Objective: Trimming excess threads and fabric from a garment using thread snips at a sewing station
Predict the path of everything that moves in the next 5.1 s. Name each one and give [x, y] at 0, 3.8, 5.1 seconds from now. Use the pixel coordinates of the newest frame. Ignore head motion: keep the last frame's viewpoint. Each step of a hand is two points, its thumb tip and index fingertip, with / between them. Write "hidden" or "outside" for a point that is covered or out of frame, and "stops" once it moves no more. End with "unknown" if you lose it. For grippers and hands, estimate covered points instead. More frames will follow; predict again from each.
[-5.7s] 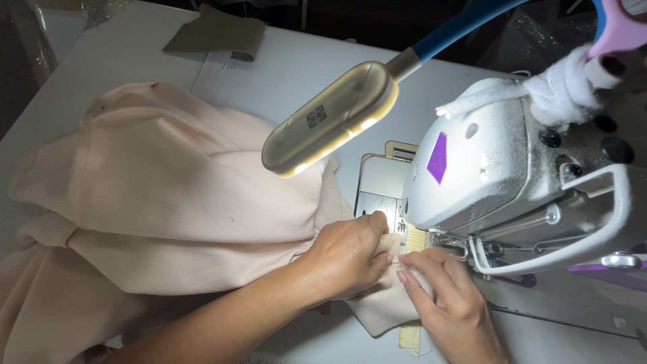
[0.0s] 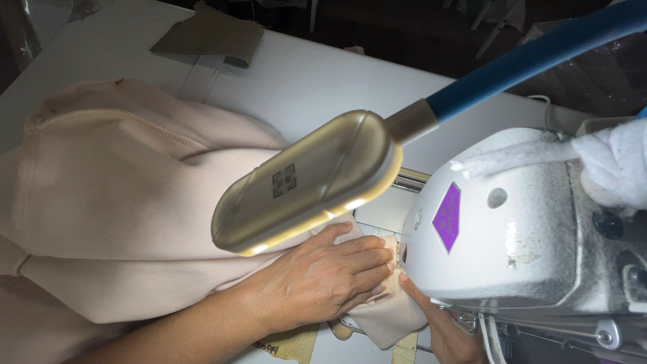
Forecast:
pale pink garment: [162, 238] [167, 236] [148, 232]
left hand: [382, 285]/[379, 275] [381, 286]/[390, 271] [387, 306]/[381, 299]

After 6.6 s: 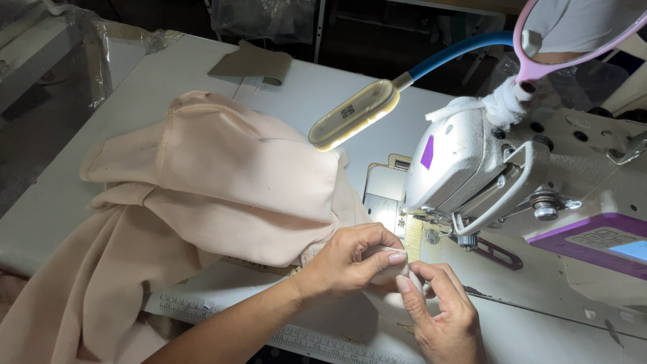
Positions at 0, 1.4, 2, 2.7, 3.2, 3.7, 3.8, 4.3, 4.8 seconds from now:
pale pink garment: [212, 202] [212, 200] [213, 199] [211, 202] [205, 199] [188, 201] stops
left hand: [400, 256]/[400, 257] [399, 265]/[394, 262] [407, 267]/[399, 265] [384, 257]/[376, 256] [365, 268]/[345, 254] [337, 235]/[320, 241] [337, 246]/[312, 253] [331, 262]/[331, 260] [334, 255]/[324, 262]
right hand: [406, 282]/[408, 277] [404, 278]/[402, 277] [412, 279]/[409, 278] [418, 281]/[416, 270] [425, 264]/[418, 255] [403, 256]/[392, 256] [401, 257]/[388, 256] [401, 282]/[389, 264] [400, 284]/[391, 267]

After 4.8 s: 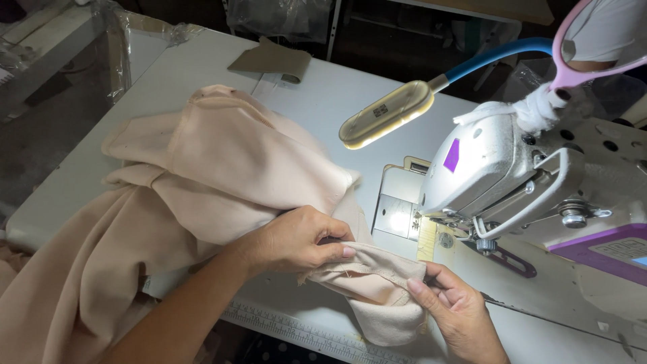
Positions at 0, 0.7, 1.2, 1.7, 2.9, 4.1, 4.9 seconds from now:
pale pink garment: [205, 192] [222, 191] [222, 188] [246, 187] [250, 179] stops
left hand: [349, 252]/[339, 259] [377, 224]/[383, 222] [393, 246]/[387, 220] [393, 224]/[403, 206] [400, 265]/[390, 247] [391, 253]/[399, 239] [388, 254]/[394, 246]
right hand: [412, 285]/[403, 268] [394, 281]/[405, 289] [399, 284]/[399, 260] [394, 278]/[399, 244] [429, 272]/[426, 250] [426, 257]/[417, 239] [428, 264]/[416, 248]

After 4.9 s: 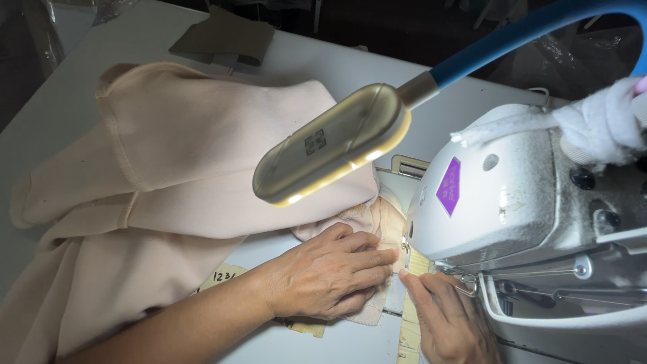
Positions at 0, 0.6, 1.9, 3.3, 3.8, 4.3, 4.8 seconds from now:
left hand: [368, 287]/[376, 277] [374, 287]/[386, 273] [373, 283]/[387, 267] [386, 279]/[396, 255] [382, 279]/[400, 254] [384, 281]/[397, 258] [386, 280]/[393, 259]
right hand: [419, 293]/[405, 273] [423, 293]/[406, 272] [423, 294]/[403, 265] [425, 284]/[409, 264] [422, 281]/[406, 259] [414, 276]/[401, 253] [421, 283]/[411, 258]

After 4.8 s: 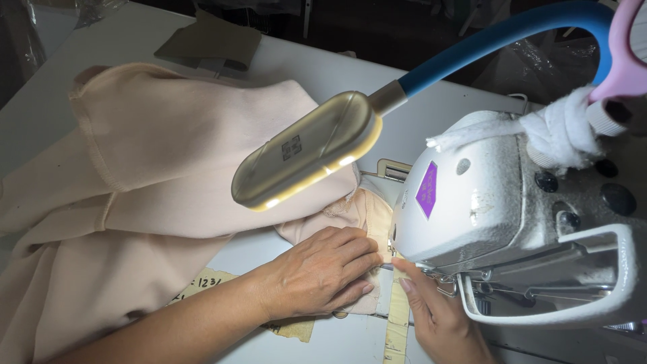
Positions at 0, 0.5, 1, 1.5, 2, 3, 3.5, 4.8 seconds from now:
left hand: [370, 284]/[378, 263] [369, 282]/[380, 260] [371, 281]/[380, 260] [370, 280]/[380, 259] [374, 270]/[380, 255] [374, 262]/[383, 244] [374, 262]/[385, 243] [365, 276]/[351, 270]
right hand: [406, 286]/[395, 261] [409, 285]/[389, 264] [423, 295]/[389, 262] [427, 292]/[388, 257] [431, 287]/[390, 255] [432, 287]/[389, 261] [432, 287]/[389, 261] [354, 304]/[367, 277]

